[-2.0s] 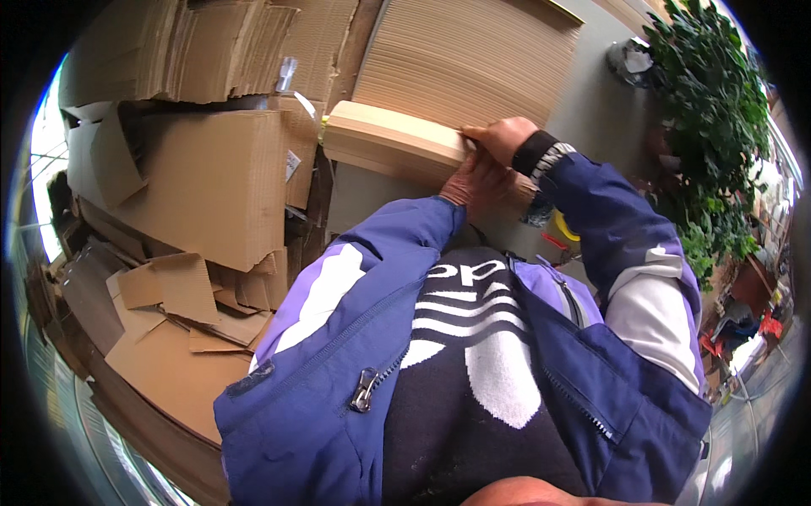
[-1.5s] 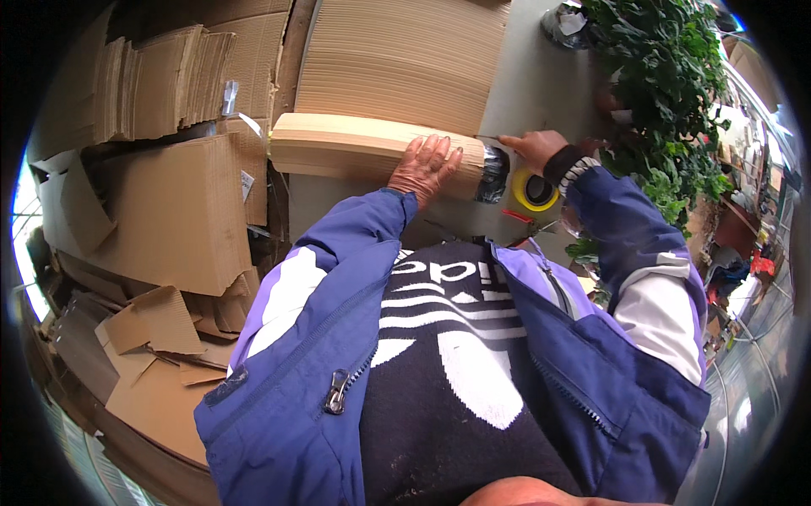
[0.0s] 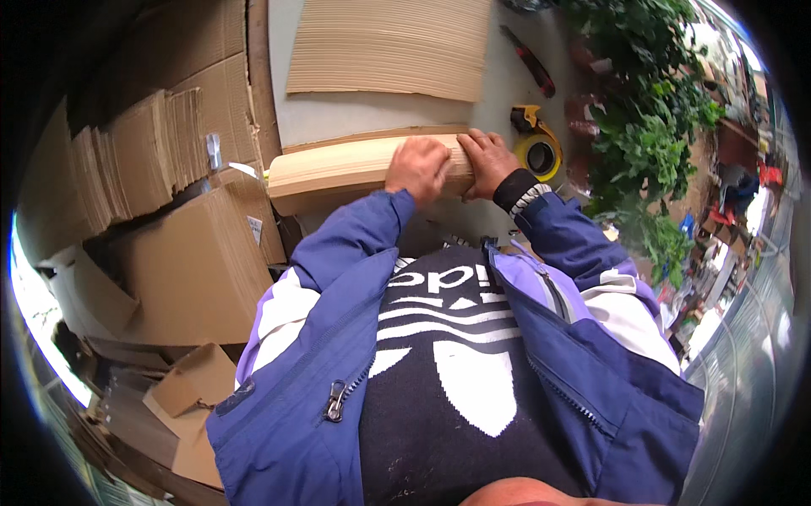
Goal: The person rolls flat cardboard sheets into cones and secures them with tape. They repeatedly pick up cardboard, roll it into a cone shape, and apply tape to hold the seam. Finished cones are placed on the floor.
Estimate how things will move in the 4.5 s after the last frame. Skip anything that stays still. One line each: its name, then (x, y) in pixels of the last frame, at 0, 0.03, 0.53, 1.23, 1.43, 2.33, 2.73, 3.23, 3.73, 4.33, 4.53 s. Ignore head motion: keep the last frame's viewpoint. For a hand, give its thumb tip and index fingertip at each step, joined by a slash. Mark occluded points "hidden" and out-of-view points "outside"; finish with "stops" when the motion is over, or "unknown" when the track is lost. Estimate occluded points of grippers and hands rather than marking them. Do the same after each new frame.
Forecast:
rolled cardboard cone: (374, 170) (373, 167) (379, 191) (390, 212) (382, 215) (382, 206) (380, 207) (392, 195) (386, 204) stops
yellow tape dispenser with tape roll: (537, 145) (537, 145) (537, 145) (537, 145) (567, 180) (528, 323) (505, 290) (583, 350) (570, 311) (576, 293) (573, 285)
left hand: (447, 167)/(445, 151) (447, 158)/(443, 146) (448, 149)/(457, 148) (440, 223)/(463, 194) (440, 223)/(462, 193) (450, 221)/(470, 201) (454, 220)/(468, 201) (452, 217)/(468, 193) (447, 227)/(473, 203) (445, 233)/(478, 213) (445, 235)/(479, 219)
right hand: (468, 194)/(461, 138) (467, 195)/(461, 138) (464, 211)/(465, 169) (533, 142)/(548, 125) (534, 130)/(540, 119) (497, 206)/(509, 180) (486, 205)/(498, 176) (536, 253)/(552, 220) (543, 239)/(536, 221) (537, 250)/(532, 234) (531, 243)/(538, 219)

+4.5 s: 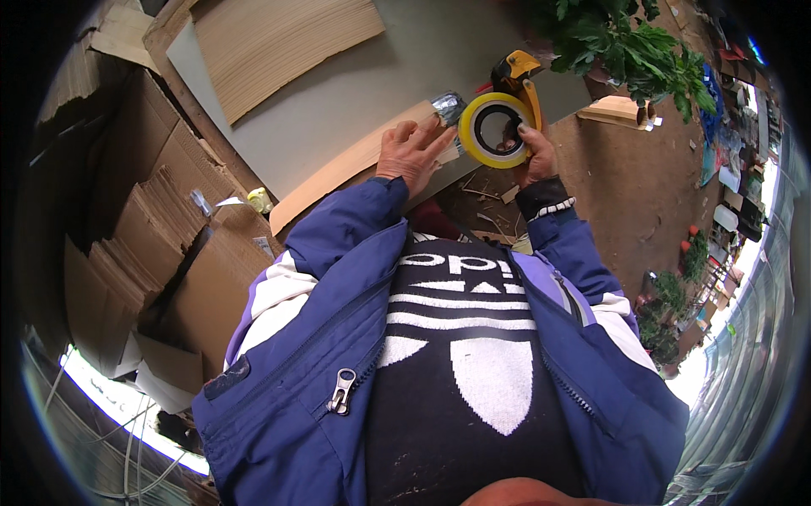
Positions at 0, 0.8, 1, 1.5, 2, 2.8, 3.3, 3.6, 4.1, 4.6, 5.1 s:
rolled cardboard cone: (359, 164) (351, 167) (351, 163) (355, 162) (359, 161) (353, 168) (350, 168) (350, 162) (359, 158) (368, 145) (328, 112)
yellow tape dispenser with tape roll: (502, 115) (458, 121) (461, 137) (485, 171) (537, 178) (446, 130) (444, 129) (467, 146) (478, 178) (469, 162) (462, 162)
left hand: (433, 166)/(452, 132) (433, 157)/(439, 132) (429, 155)/(437, 126) (430, 159)/(443, 132) (434, 156)/(452, 115) (438, 157)/(445, 125) (435, 157)/(440, 131) (433, 152)/(433, 126) (435, 149)/(422, 91) (408, 114)/(391, 70) (394, 103)/(369, 42)
right hand: (521, 130)/(519, 104) (478, 138)/(487, 88) (474, 158)/(485, 108) (502, 171)/(493, 137) (560, 163)/(549, 166) (466, 122)/(470, 84) (458, 121)/(460, 86) (485, 165)/(490, 116) (480, 219)/(485, 175) (460, 193)/(463, 157) (458, 198)/(457, 153)

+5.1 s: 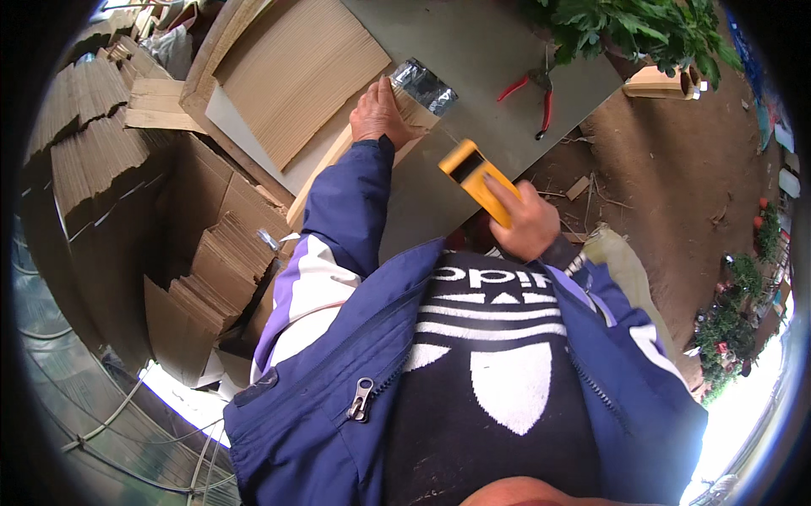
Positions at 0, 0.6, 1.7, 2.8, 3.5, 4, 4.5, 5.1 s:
rolled cardboard cone: (361, 149) (422, 198) (388, 171) (399, 162) (395, 174) (392, 175) (387, 173) (377, 176)
yellow tape dispenser with tape roll: (482, 183) (512, 183) (519, 165) (434, 122) (443, 128) (431, 122) (454, 127) (424, 132)
left hand: (421, 129)/(381, 75) (441, 153)/(434, 122) (442, 143)/(431, 106) (371, 87)/(371, 85) (382, 112)/(373, 94) (417, 127)/(370, 87) (406, 129)/(370, 88) (418, 145)/(374, 102)
right hand: (493, 215)/(481, 173) (522, 206)/(512, 173) (546, 199)/(536, 158) (462, 148)/(438, 112) (470, 159)/(449, 124) (460, 155)/(439, 122) (476, 148)/(460, 125) (454, 165)/(435, 129)

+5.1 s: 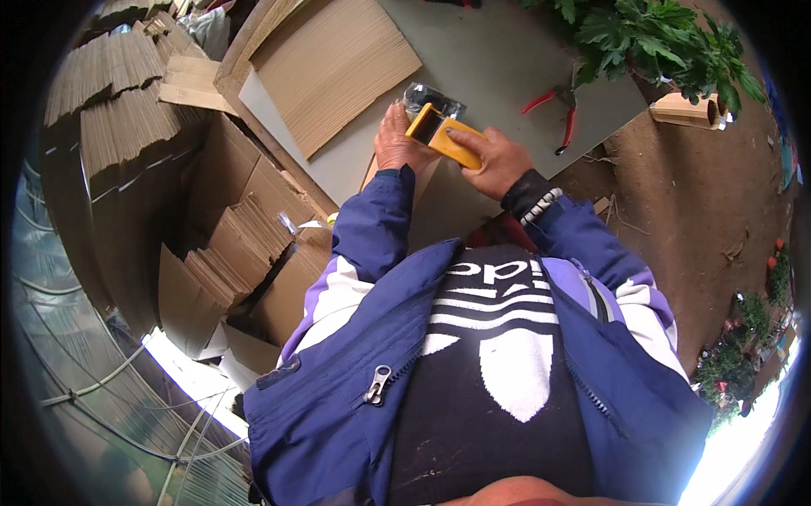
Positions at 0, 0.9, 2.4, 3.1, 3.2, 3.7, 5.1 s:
rolled cardboard cone: (399, 175) (360, 142) (374, 140) (376, 122) (375, 123) (408, 153) (426, 119)
yellow tape dispenser with tape roll: (446, 137) (470, 140) (443, 118) (426, 106) (433, 108) (564, 157) (552, 264)
left hand: (441, 148)/(403, 103) (400, 120)/(362, 78) (409, 122)/(380, 72) (395, 102)/(378, 57) (392, 100)/(377, 58) (481, 180)/(486, 119) (513, 151)/(515, 94)
right hand: (472, 171)/(457, 135) (478, 164)/(464, 135) (456, 149)/(449, 117) (445, 117)/(439, 102) (453, 125)/(446, 108) (581, 182)/(582, 137) (559, 271)/(558, 238)

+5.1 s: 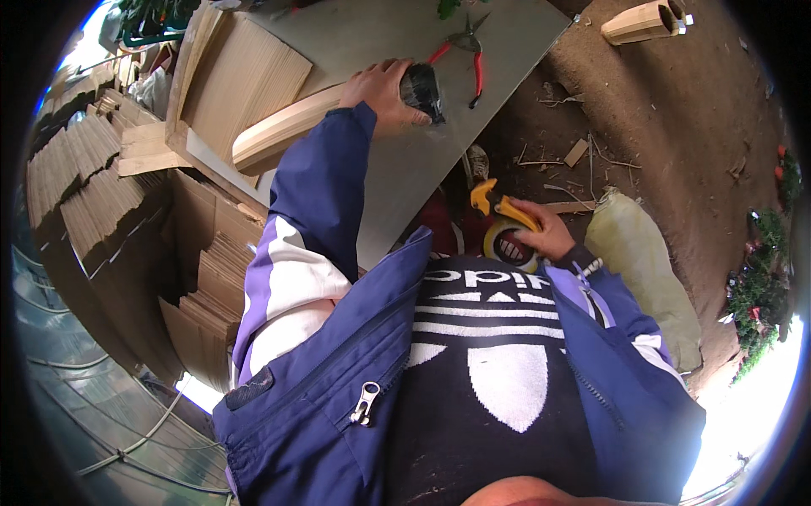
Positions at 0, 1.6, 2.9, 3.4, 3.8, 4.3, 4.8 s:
rolled cardboard cone: (323, 120) (330, 172) (315, 169) (310, 159) (336, 136) (198, 215) (220, 214)
yellow tape dispenser with tape roll: (508, 228) (486, 138) (399, 230) (470, 191) (474, 154) (491, 104) (494, 108)
left hand: (423, 120)/(409, 61) (425, 171)/(408, 108) (409, 125)/(394, 79) (376, 135)/(359, 102) (269, 191)/(270, 198) (206, 242)/(193, 250) (169, 179)/(164, 139)
right hand: (516, 233)/(509, 197) (494, 141)/(475, 113) (401, 236)/(382, 215) (476, 193)/(465, 158) (488, 154)/(472, 127) (511, 102)/(499, 89) (511, 105)/(498, 83)

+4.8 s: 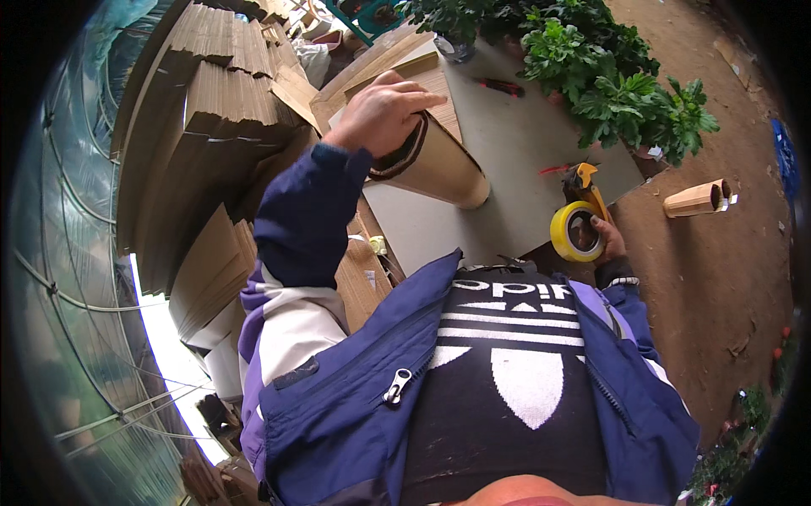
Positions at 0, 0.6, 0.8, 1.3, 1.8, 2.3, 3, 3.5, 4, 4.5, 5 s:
rolled cardboard cone: (431, 162) (428, 171) (442, 166) (464, 172) (494, 240) (479, 235) (484, 232) (466, 231) (421, 231) (395, 237) (407, 242)
yellow tape dispenser with tape roll: (580, 218) (566, 223) (564, 217) (563, 159) (542, 183) (531, 210) (547, 233) (502, 217) (481, 217) (443, 223) (486, 236)
left hand: (416, 116)/(442, 95) (386, 133)/(420, 118) (400, 119)/(426, 110) (412, 149)/(423, 130) (464, 259)/(489, 239) (473, 176)/(485, 198) (450, 268)/(448, 272) (449, 277)/(445, 233) (401, 284)/(383, 245) (369, 285)/(369, 269) (389, 309)/(382, 275)
right hand: (592, 218)/(588, 203) (578, 223)/(573, 203) (576, 220)/(570, 198) (582, 164)/(573, 137) (565, 184)/(549, 145) (559, 225)/(538, 177) (566, 236)/(539, 204) (511, 213)/(483, 192) (491, 214)/(458, 195) (448, 224)/(418, 210) (493, 233)/(464, 231)

